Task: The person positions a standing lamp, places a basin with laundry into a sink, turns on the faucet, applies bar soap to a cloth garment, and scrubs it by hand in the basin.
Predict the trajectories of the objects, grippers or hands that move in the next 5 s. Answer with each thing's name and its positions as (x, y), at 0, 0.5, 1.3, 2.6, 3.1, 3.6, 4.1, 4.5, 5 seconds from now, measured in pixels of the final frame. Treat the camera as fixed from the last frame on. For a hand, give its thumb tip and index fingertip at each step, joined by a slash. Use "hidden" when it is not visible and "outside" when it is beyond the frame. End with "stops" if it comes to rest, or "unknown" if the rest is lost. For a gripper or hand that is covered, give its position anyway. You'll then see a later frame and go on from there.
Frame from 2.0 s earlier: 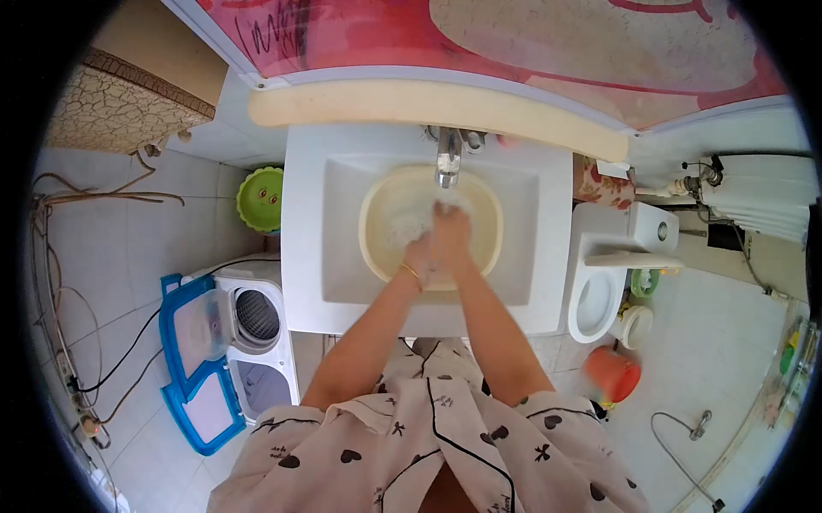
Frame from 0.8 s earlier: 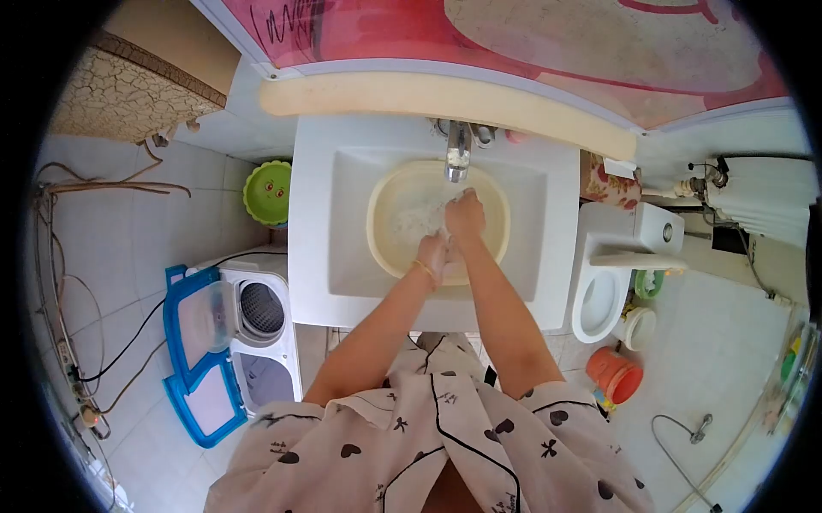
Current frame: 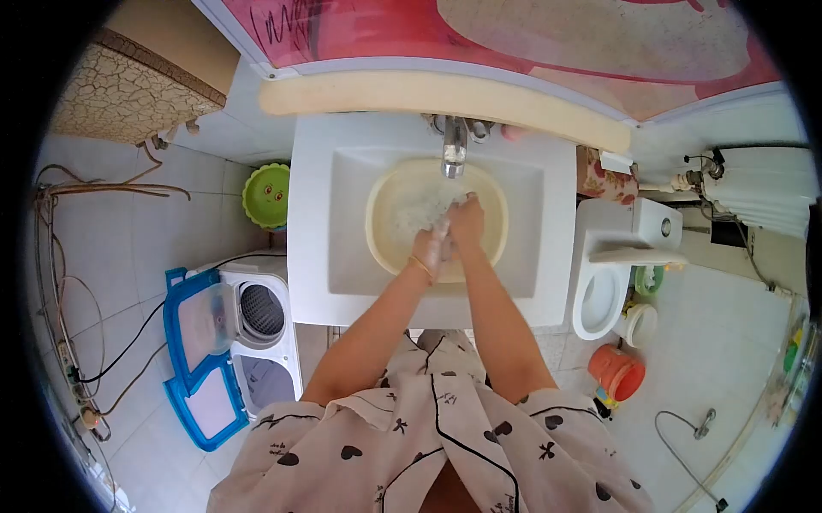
small cream cloth garment: (442, 232) (444, 229) (442, 232) (440, 234) (428, 226) (421, 232) (418, 225) (410, 229) (432, 242)
left hand: (438, 216)/(450, 228) (442, 215)/(445, 228) (441, 220)/(450, 225) (413, 204)/(428, 202) (417, 207)/(415, 211) (426, 210)/(432, 223) (419, 210)/(431, 212) (409, 208)/(422, 214) (429, 224)/(437, 231)
right hand: (446, 210)/(462, 198) (454, 207)/(467, 198) (451, 209)/(463, 199) (463, 220)/(455, 213) (436, 226)/(441, 213) (410, 232)/(430, 238) (414, 222)/(432, 231) (406, 229)/(425, 237) (434, 209)/(446, 218)

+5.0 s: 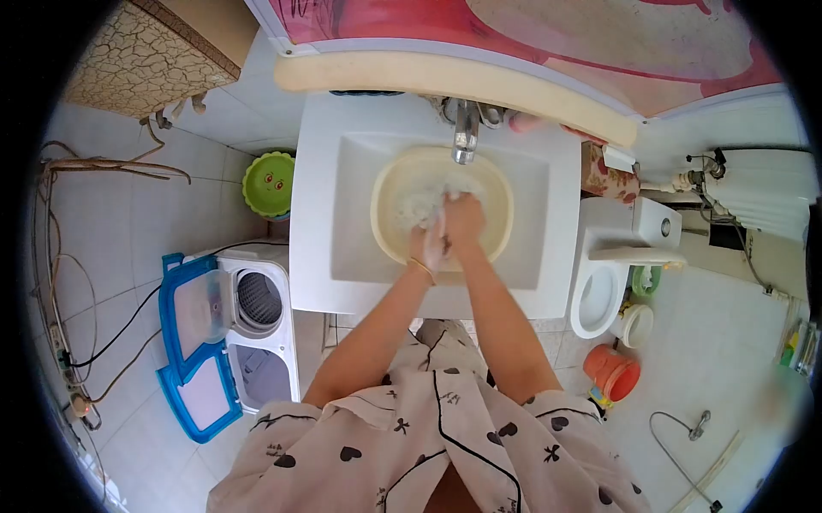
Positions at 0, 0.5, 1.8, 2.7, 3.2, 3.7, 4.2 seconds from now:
small cream cloth garment: (438, 230) (438, 226) (439, 230) (451, 223) (459, 221) (435, 224) (427, 217)
left hand: (437, 211)/(443, 219) (434, 214)/(442, 218) (440, 209)/(445, 215) (415, 201)/(413, 194) (434, 213)/(446, 211) (416, 198)/(422, 197) (412, 192)/(434, 198)
right hand: (441, 196)/(452, 206) (445, 195)/(457, 206) (447, 203)/(459, 214) (496, 208)/(481, 203) (469, 216)/(459, 196) (447, 211)/(447, 212) (410, 232)/(421, 235)

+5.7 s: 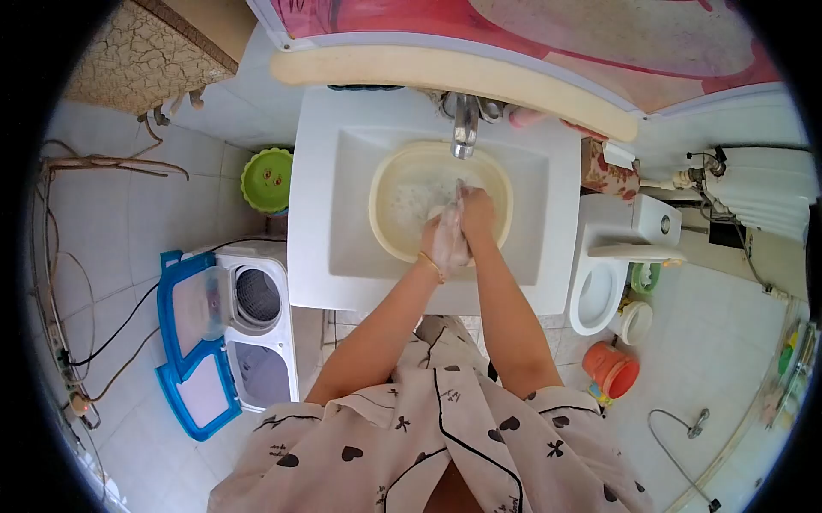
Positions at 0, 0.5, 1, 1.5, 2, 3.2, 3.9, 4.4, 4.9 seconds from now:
small cream cloth garment: (448, 231) (442, 228) (423, 218) (421, 211) (416, 221) (427, 212) (421, 219) (429, 214) (438, 221)
left hand: (440, 202)/(458, 202) (436, 202)/(451, 202) (422, 199)/(437, 203) (415, 191)/(429, 196) (418, 194)/(431, 198) (419, 222)/(404, 193) (402, 198)/(393, 184) (411, 194)/(433, 187) (425, 189)/(443, 183)
right hand: (459, 189)/(461, 201) (450, 195)/(455, 206) (421, 220)/(431, 228) (404, 230)/(413, 241) (415, 228)/(420, 232) (424, 221)/(430, 200) (440, 226)/(446, 199) (421, 218)/(425, 196) (427, 225)/(438, 193)

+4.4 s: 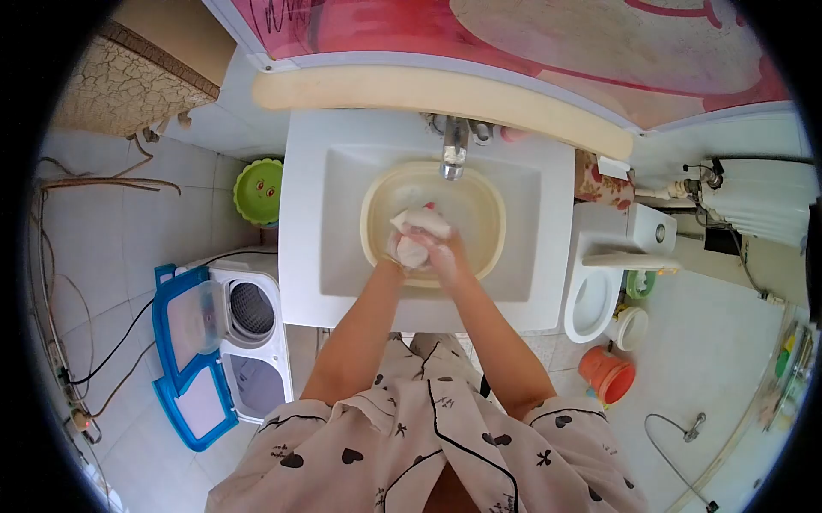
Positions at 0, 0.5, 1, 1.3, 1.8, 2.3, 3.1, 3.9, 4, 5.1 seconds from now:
small cream cloth garment: (419, 233) (428, 242) (434, 233) (437, 235) (440, 234) (433, 223) (431, 234) (424, 232) (417, 240) (413, 235)
left hand: (401, 212)/(423, 204) (415, 207)/(433, 201) (421, 196)/(429, 212) (428, 201)/(437, 217) (425, 207)/(425, 213) (424, 231)/(423, 206) (402, 255)/(414, 233) (404, 211)/(406, 214) (403, 212)/(422, 216) (398, 219)/(386, 206)
right hand: (410, 240)/(414, 217) (416, 248)/(427, 216) (439, 218)/(425, 233) (430, 217)/(424, 225) (453, 206)/(451, 223) (441, 248)/(446, 227) (450, 246)/(449, 220) (431, 227)/(442, 207) (415, 227)/(415, 219) (423, 247)/(415, 217)

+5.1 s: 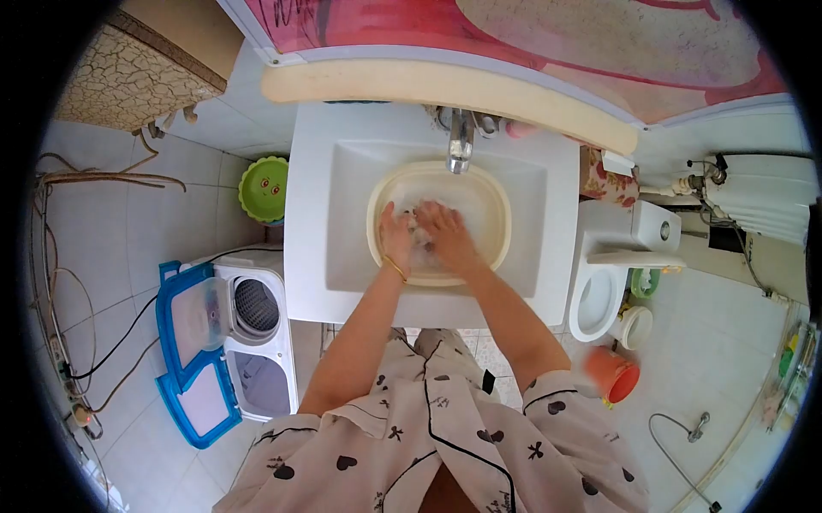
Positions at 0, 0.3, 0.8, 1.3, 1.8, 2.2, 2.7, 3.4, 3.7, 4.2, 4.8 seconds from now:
small cream cloth garment: (419, 231) (424, 233) (429, 239) (468, 242) (449, 221) (450, 234) (458, 238) (447, 229) (452, 238) (469, 250) (433, 222)
left hand: (404, 214)/(392, 202) (401, 216)/(394, 203) (421, 214)/(432, 212) (482, 253)/(472, 229) (428, 213)/(441, 202) (427, 206)/(437, 198) (440, 206)/(446, 213) (414, 234)/(410, 213) (394, 221)/(394, 219) (446, 265)/(445, 229) (409, 237)/(390, 203)
right hand: (429, 243)/(421, 213) (442, 250)/(431, 220) (437, 218)/(433, 225) (459, 212)/(445, 209) (437, 223)/(451, 228) (466, 217)/(462, 220) (475, 213)/(457, 240) (514, 216)/(496, 217) (541, 215)/(516, 231) (491, 257)/(506, 240) (454, 233)/(462, 197)

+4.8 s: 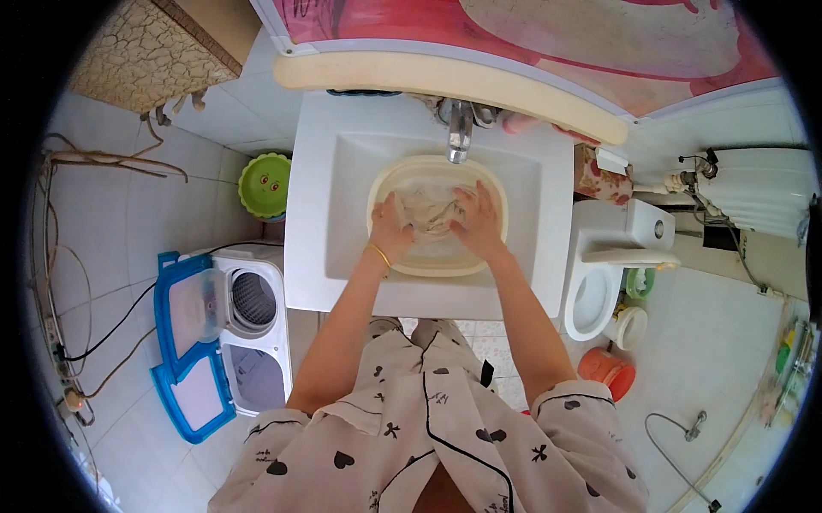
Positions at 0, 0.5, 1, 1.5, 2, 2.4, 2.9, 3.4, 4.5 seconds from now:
small cream cloth garment: (432, 213) (424, 226) (414, 227) (421, 223) (415, 226) (424, 228) (433, 234) (452, 222) (456, 225)
left hand: (408, 227)/(390, 194) (407, 215)/(392, 198) (407, 203)/(425, 205) (420, 203)/(430, 207) (400, 208)/(395, 196) (396, 205)/(393, 194) (414, 209)/(434, 205) (433, 199)/(455, 197) (442, 187)/(448, 207)
right hand: (452, 225)/(459, 189) (429, 234)/(432, 201) (414, 228)/(415, 218) (431, 209)/(438, 216) (421, 243)/(420, 212) (436, 246)/(434, 211) (434, 216)/(429, 214) (453, 218)/(456, 196) (473, 214)/(462, 252)

